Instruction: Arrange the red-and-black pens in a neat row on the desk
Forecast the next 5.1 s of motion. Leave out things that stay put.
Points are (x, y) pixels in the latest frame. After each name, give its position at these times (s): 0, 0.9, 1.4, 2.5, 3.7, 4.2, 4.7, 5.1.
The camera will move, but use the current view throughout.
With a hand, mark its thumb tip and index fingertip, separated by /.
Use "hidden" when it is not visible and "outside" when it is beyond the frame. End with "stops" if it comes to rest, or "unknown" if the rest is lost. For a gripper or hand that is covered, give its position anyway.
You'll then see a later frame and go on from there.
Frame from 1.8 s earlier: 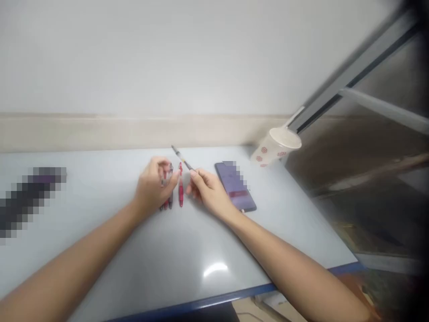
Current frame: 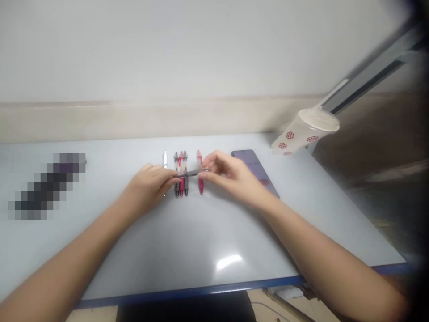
black retractable pen: (186, 174) (197, 161) (198, 161) (197, 165) (196, 164) (192, 169) (184, 175) (183, 179)
left hand: (175, 178)/(175, 183) (174, 175)/(175, 179) (175, 177)/(176, 181) (177, 178)/(177, 183) (176, 178)/(177, 183) (175, 179)/(177, 184) (179, 181)/(178, 187) (182, 184)/(180, 184)
right hand: (197, 174)/(206, 173) (224, 143)/(229, 140) (221, 146)/(226, 142) (223, 145)/(223, 146) (223, 145)/(225, 147) (212, 151)/(215, 152) (202, 165)/(205, 166) (200, 164)/(213, 184)

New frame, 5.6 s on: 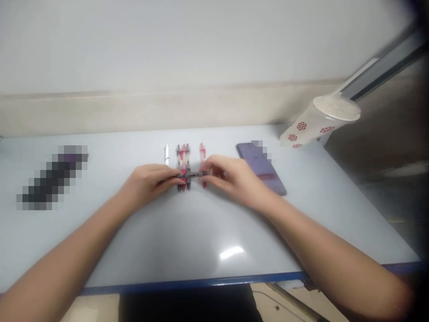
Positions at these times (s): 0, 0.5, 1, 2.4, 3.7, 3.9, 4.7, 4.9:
black retractable pen: (186, 175) (186, 176) (189, 186) (238, 174) (219, 177) (218, 173) stops
red retractable pen: (203, 164) (203, 164) (203, 164) (204, 164) (193, 165) stops
left hand: (181, 179)/(181, 179) (183, 184)/(185, 183) (183, 188)/(184, 188) (207, 169)/(199, 169) (197, 186)/(203, 178) stops
right hand: (197, 177)/(204, 179) (198, 176)/(198, 178) (195, 178)/(207, 199) (230, 164)/(224, 146) (217, 164)/(216, 153) (216, 161)/(216, 149) (210, 157)/(213, 150) (208, 157)/(212, 150)

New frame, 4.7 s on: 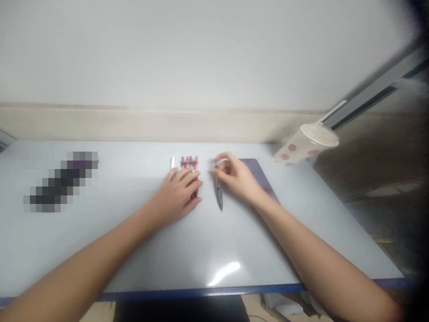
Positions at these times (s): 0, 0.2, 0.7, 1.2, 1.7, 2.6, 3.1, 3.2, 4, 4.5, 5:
black retractable pen: (218, 186) (217, 187) (217, 185) (215, 180) (216, 180) (214, 176) (216, 177) (214, 171) stops
red retractable pen: (196, 177) (196, 177) (196, 177) (196, 177) (202, 176) (169, 169) (182, 181) (185, 183) (199, 193) (198, 188) (198, 182)
left hand: (200, 197)/(203, 188) (199, 196)/(202, 187) (198, 197)/(201, 185) (198, 181)/(193, 178) (200, 171)/(195, 178) (176, 170)/(172, 177) (191, 183)/(181, 185) (193, 186)/(184, 188) (189, 193)/(191, 202) (189, 191)/(188, 196) (186, 186)/(185, 194)
right hand: (213, 170)/(215, 163) (211, 169)/(214, 163) (213, 170)/(213, 165) (210, 166)/(211, 161) (209, 166)/(209, 158) (208, 165)/(210, 158) (213, 161)/(220, 178) (205, 174)/(215, 196) (210, 195)/(221, 213) (212, 190)/(213, 188) (217, 184)/(221, 181)

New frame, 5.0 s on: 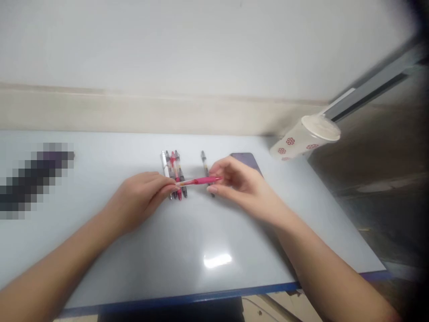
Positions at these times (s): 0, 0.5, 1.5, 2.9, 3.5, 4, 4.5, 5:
red retractable pen: (186, 182) (202, 174) (190, 188) (181, 182) (198, 168) (207, 163) (217, 161) (206, 175)
black retractable pen: (181, 174) (181, 174) (181, 174) (181, 174) (181, 174) (180, 174) (188, 172) (187, 167)
left hand: (173, 186)/(173, 193) (172, 184)/(162, 203) (183, 190)/(184, 201) (183, 179)/(178, 191) (177, 186)/(178, 185) (181, 183)/(179, 184) (187, 186)/(179, 189) (182, 182)/(175, 189)
right hand: (208, 184)/(213, 180) (233, 161)/(239, 148) (208, 185)/(216, 186) (193, 195)/(188, 170) (188, 159)/(195, 140) (195, 159)/(206, 140) (206, 154)/(215, 136) (194, 167)/(199, 148)

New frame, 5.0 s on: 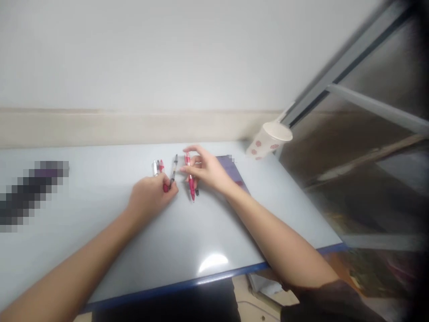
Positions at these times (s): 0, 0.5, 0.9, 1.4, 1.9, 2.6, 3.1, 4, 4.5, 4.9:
red retractable pen: (190, 176) (203, 166) (205, 168) (188, 174) (188, 173) (187, 181) (189, 171) (189, 177) stops
black retractable pen: (174, 172) (174, 173) (176, 173) (175, 173) (171, 174) (165, 164) (153, 166) (152, 183) (160, 191) (159, 190)
left hand: (171, 185)/(164, 192) (170, 186)/(165, 192) (171, 186)/(167, 193) (168, 184)/(164, 193) (166, 184)/(158, 195) (165, 176)/(163, 186) (168, 183)/(161, 185) (167, 182)/(166, 188) (172, 189)/(152, 154) (165, 178)/(154, 155)
right hand: (179, 170)/(183, 154) (190, 155)/(197, 145) (192, 148)/(197, 143) (173, 154)/(182, 155) (181, 158)/(182, 152) (177, 165)/(179, 157) (181, 154)/(182, 148) (176, 159)/(178, 156) (180, 162)/(180, 159) (191, 172)/(192, 167)

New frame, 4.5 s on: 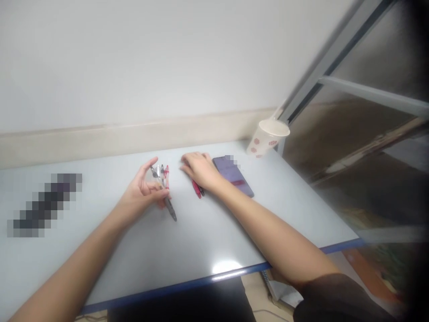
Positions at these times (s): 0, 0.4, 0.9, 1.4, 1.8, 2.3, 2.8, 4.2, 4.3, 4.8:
black retractable pen: (199, 183) (196, 178) (194, 178) (196, 176) (196, 175) (185, 177) stops
red retractable pen: (194, 182) (193, 179) (191, 179) (192, 180) (192, 179) (182, 179) stops
black retractable pen: (164, 194) (162, 193) (162, 197) (163, 199) (161, 193) (162, 179) (171, 191) (169, 184) (172, 182) (181, 175)
left hand: (173, 190)/(154, 159) (166, 180)/(156, 160) (166, 179)/(161, 163) (167, 179)/(163, 166) (160, 174)/(156, 169) (161, 181)/(154, 180) (166, 190)/(158, 207) (162, 188)/(158, 201) (163, 188)/(157, 204) (165, 189)/(164, 199)
right hand: (182, 165)/(182, 163) (192, 175)/(193, 169) (190, 178)/(188, 175) (191, 177)/(190, 165) (187, 175)/(193, 170) (177, 168)/(191, 192) (184, 189)/(183, 191) (184, 176)/(188, 178) (187, 173)/(189, 172) (204, 157)/(203, 157)

